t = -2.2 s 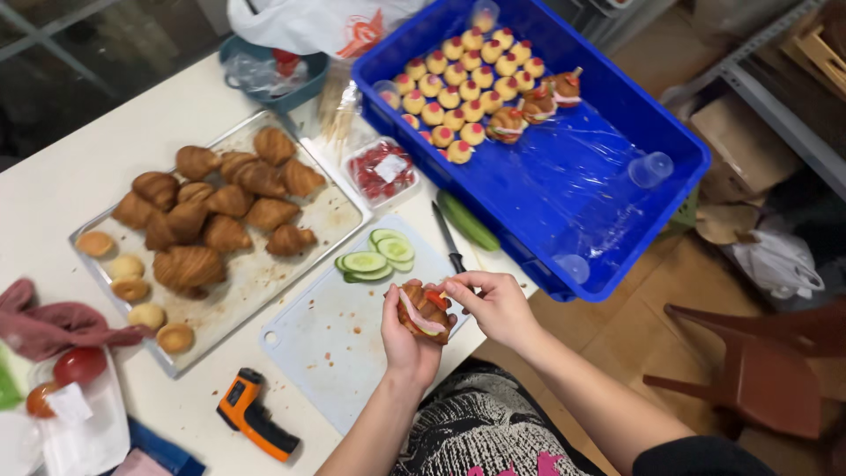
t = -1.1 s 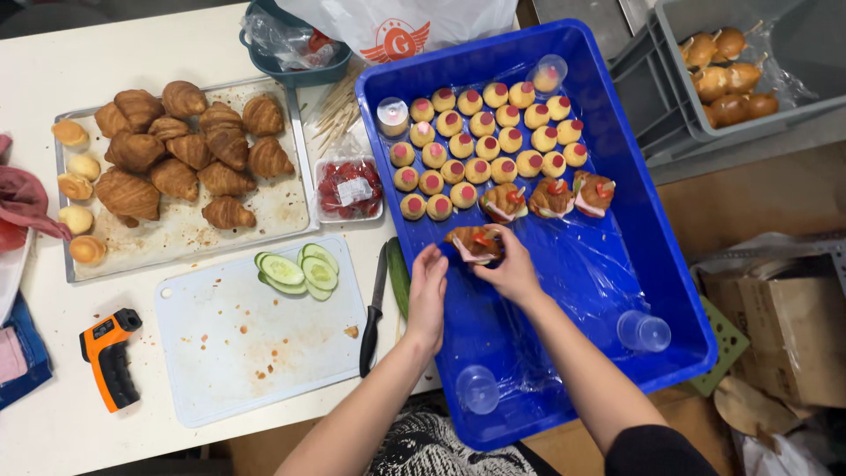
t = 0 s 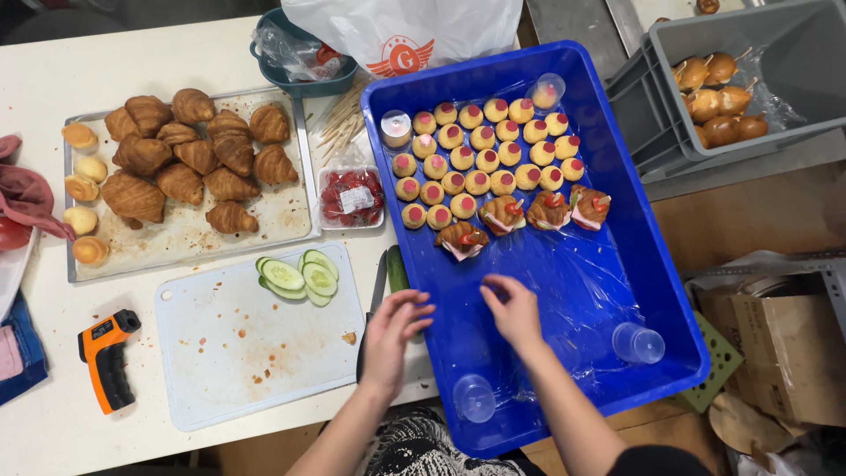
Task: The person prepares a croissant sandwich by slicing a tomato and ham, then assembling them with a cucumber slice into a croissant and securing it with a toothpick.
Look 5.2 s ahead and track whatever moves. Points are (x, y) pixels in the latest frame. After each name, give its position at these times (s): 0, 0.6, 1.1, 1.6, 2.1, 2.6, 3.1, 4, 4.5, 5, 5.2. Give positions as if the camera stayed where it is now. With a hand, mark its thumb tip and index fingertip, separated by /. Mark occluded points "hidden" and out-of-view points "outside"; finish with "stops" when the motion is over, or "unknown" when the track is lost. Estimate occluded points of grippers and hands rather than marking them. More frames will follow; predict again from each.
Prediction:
black-handled knife: (378, 287) (378, 287) (378, 287) (378, 287) (378, 287) (385, 317) (307, 375) (350, 378) (299, 375) (365, 378) (320, 391)
left hand: (406, 304)/(417, 294) (196, 362)/(213, 351) (160, 350)/(177, 341) (157, 332)/(173, 324) (159, 332)/(176, 324) (186, 362)/(198, 355) (177, 362)/(185, 354) (159, 362)/(167, 354) (154, 362)/(160, 354) (167, 360)/(174, 353) (177, 359)/(184, 351)
right hand: (484, 289)/(487, 278) (274, 367)/(283, 360) (279, 337)/(288, 333) (227, 251)/(237, 217) (327, 287)/(333, 274) (353, 361)/(373, 336) (289, 408)/(302, 399) (315, 424)/(329, 413) (270, 418)/(284, 401) (334, 418)/(351, 405) (307, 429)/(324, 412)

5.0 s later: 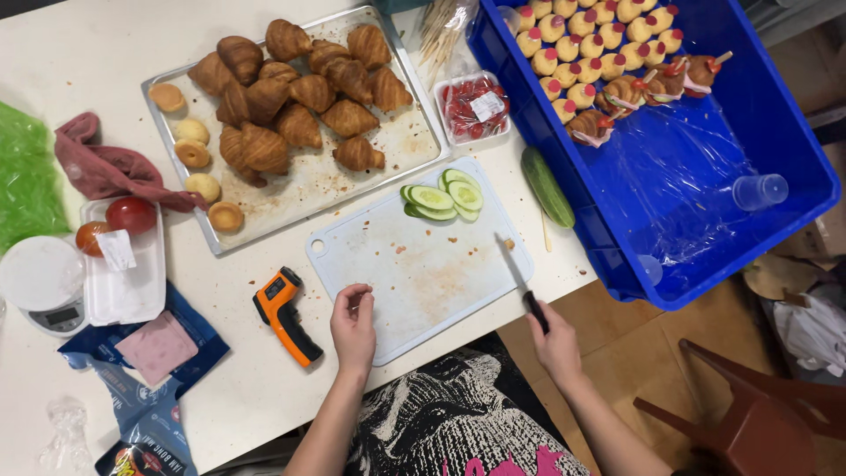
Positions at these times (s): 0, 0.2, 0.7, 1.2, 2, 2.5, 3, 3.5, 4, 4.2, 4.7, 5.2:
black-handled knife: (522, 284) (486, 305) (512, 290) (544, 306) (586, 244) (580, 203) (570, 188) (568, 194) (548, 197) (467, 231) (367, 275) (335, 285)
left hand: (369, 296)/(368, 290) (378, 293)/(378, 286) (478, 288)/(490, 288) (488, 239)/(525, 251) (541, 230)/(525, 209) (533, 182)/(522, 166) (509, 159)/(487, 134) (506, 122)/(486, 96) (398, 165)/(370, 147) (318, 212)/(297, 201) (137, 289)/(111, 278) (128, 233)/(85, 248)
right hand: (526, 317)/(532, 305) (508, 331)/(513, 315) (525, 322)/(511, 316) (561, 343)/(548, 333) (600, 273)/(591, 282) (574, 228)/(567, 235) (562, 206)/(555, 216) (560, 205)/(554, 217) (542, 208)/(537, 216) (469, 251)/(467, 260) (366, 298)/(370, 307) (334, 310)/(340, 318)

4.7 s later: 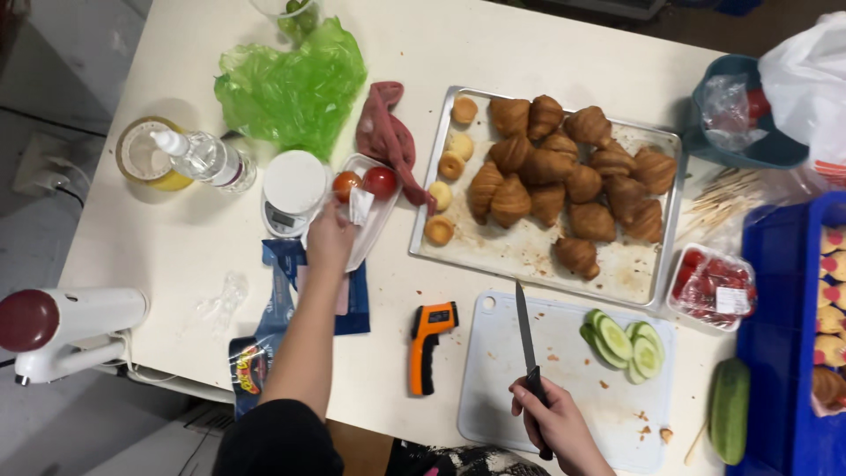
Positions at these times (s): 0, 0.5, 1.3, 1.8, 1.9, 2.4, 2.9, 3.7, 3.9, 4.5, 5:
black-handled knife: (531, 366) (498, 349) (542, 379) (562, 428) (550, 426) (541, 434) (541, 434) (544, 441) (546, 409) outside (560, 386)
small orange-red tomato: (346, 186) (358, 169) (390, 254) (538, 401) (535, 400) (542, 399) (538, 398) (538, 392) (536, 392) (532, 391) (521, 414)
left hand: (351, 225)/(340, 203) (380, 185)/(344, 174) (404, 272)/(397, 243) (535, 420)/(541, 388) (529, 418)/(541, 392) (535, 414)/(543, 385) (543, 413)/(537, 380) (540, 405)/(536, 374) (538, 406)/(534, 374) (532, 405)/(527, 370) (515, 428)/(516, 392)
right hand: (520, 388)/(515, 395) (485, 372)/(483, 380) (524, 398)/(518, 403) (549, 458)/(543, 449) (548, 456)/(533, 452) (539, 467)/(524, 450) (541, 466)/(528, 450) (546, 467)/(537, 453) (547, 446)/(538, 439) outside (549, 417)/(563, 414)

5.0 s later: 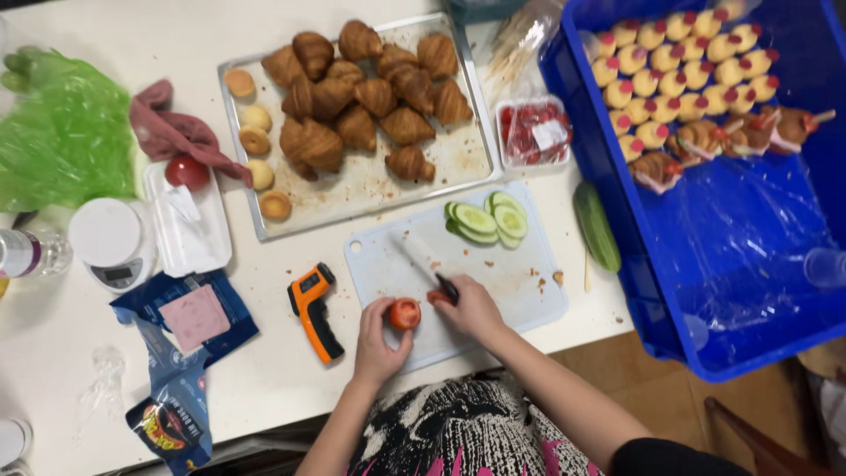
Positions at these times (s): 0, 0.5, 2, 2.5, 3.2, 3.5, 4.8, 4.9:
black-handled knife: (431, 274) (555, 42) (446, 318) stops
small orange-red tomato: (403, 315) (406, 299) (425, 287) stops
tomato stem-end piece: (436, 297) (519, 70) hidden hidden hidden hidden hidden hidden
left hand: (405, 329)/(389, 300) (418, 309)/(394, 287) (431, 301)/(419, 283) (432, 299)/(417, 284) (433, 298)/(418, 286) (432, 295)/(417, 283) stops
right hand: (433, 303)/(446, 294) (532, 75)/(531, 85) (456, 338)/(444, 347) stops

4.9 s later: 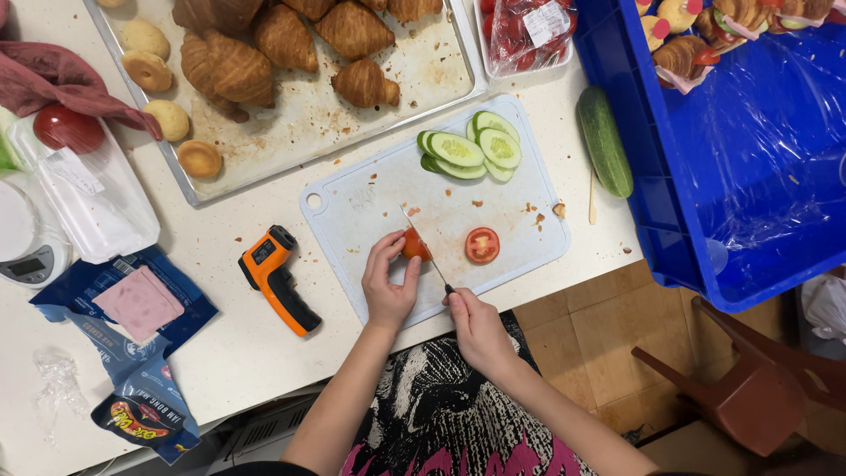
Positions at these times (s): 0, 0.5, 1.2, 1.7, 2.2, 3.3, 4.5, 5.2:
black-handled knife: (440, 275) (437, 275) (436, 277) (434, 275) (435, 271) (479, 272) (451, 272) (448, 273)
left hand: (417, 257)/(403, 242) (414, 258)/(401, 240) (415, 260)/(400, 239) (413, 260)/(399, 239) (415, 260)/(402, 239) (413, 264)/(408, 238) (417, 248)/(399, 237) (434, 265)/(418, 233)
right hand: (452, 295)/(448, 304) (450, 295)/(445, 306) (448, 297)/(444, 308) (448, 296)/(444, 305) (449, 291)/(445, 302) (496, 305)/(487, 325) (469, 296)/(462, 316) (463, 293)/(460, 313)

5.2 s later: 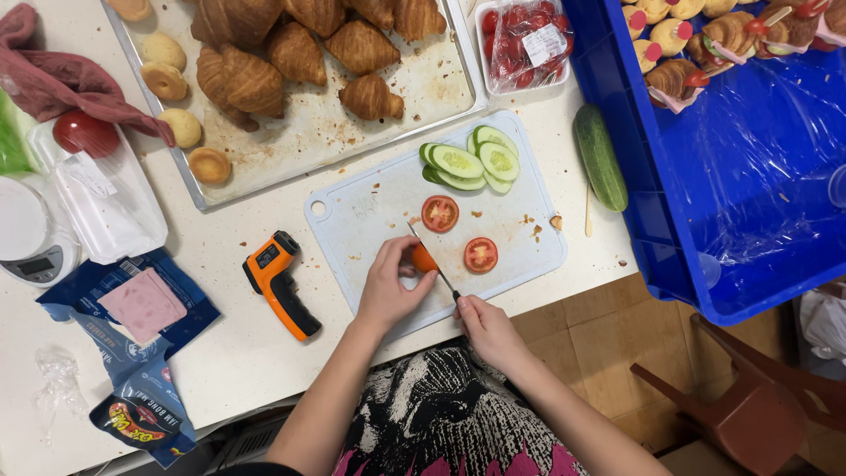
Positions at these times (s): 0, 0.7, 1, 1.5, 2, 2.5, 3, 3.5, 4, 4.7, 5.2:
black-handled knife: (447, 282) (455, 282) (459, 286) (455, 288) (453, 287) (447, 279) (446, 277) (446, 278) (448, 284) (470, 288) (494, 286)
small orange-red tomato: (422, 258) (429, 258) (432, 258) (429, 257) (427, 257) (426, 255) (428, 255) (430, 257) (431, 256) (446, 253) (439, 255)
left hand: (434, 273)/(418, 242) (437, 274)/(424, 246) (441, 272)/(426, 244) (438, 271)/(424, 245) (435, 271)/(422, 244) (434, 269)/(421, 245) (432, 268)/(419, 247) (432, 269)/(419, 247) (430, 268)/(419, 247) (430, 264)/(419, 240) (450, 274)/(434, 233)
right hand: (461, 300)/(459, 320) (469, 308)/(463, 327) (474, 312)/(466, 331) (471, 312)/(464, 332) (466, 310)/(461, 329) (461, 302)/(458, 322) (460, 300)/(457, 312) (461, 300)/(460, 314) (460, 301)/(460, 313) (489, 306)/(486, 327) (519, 306)/(517, 330)

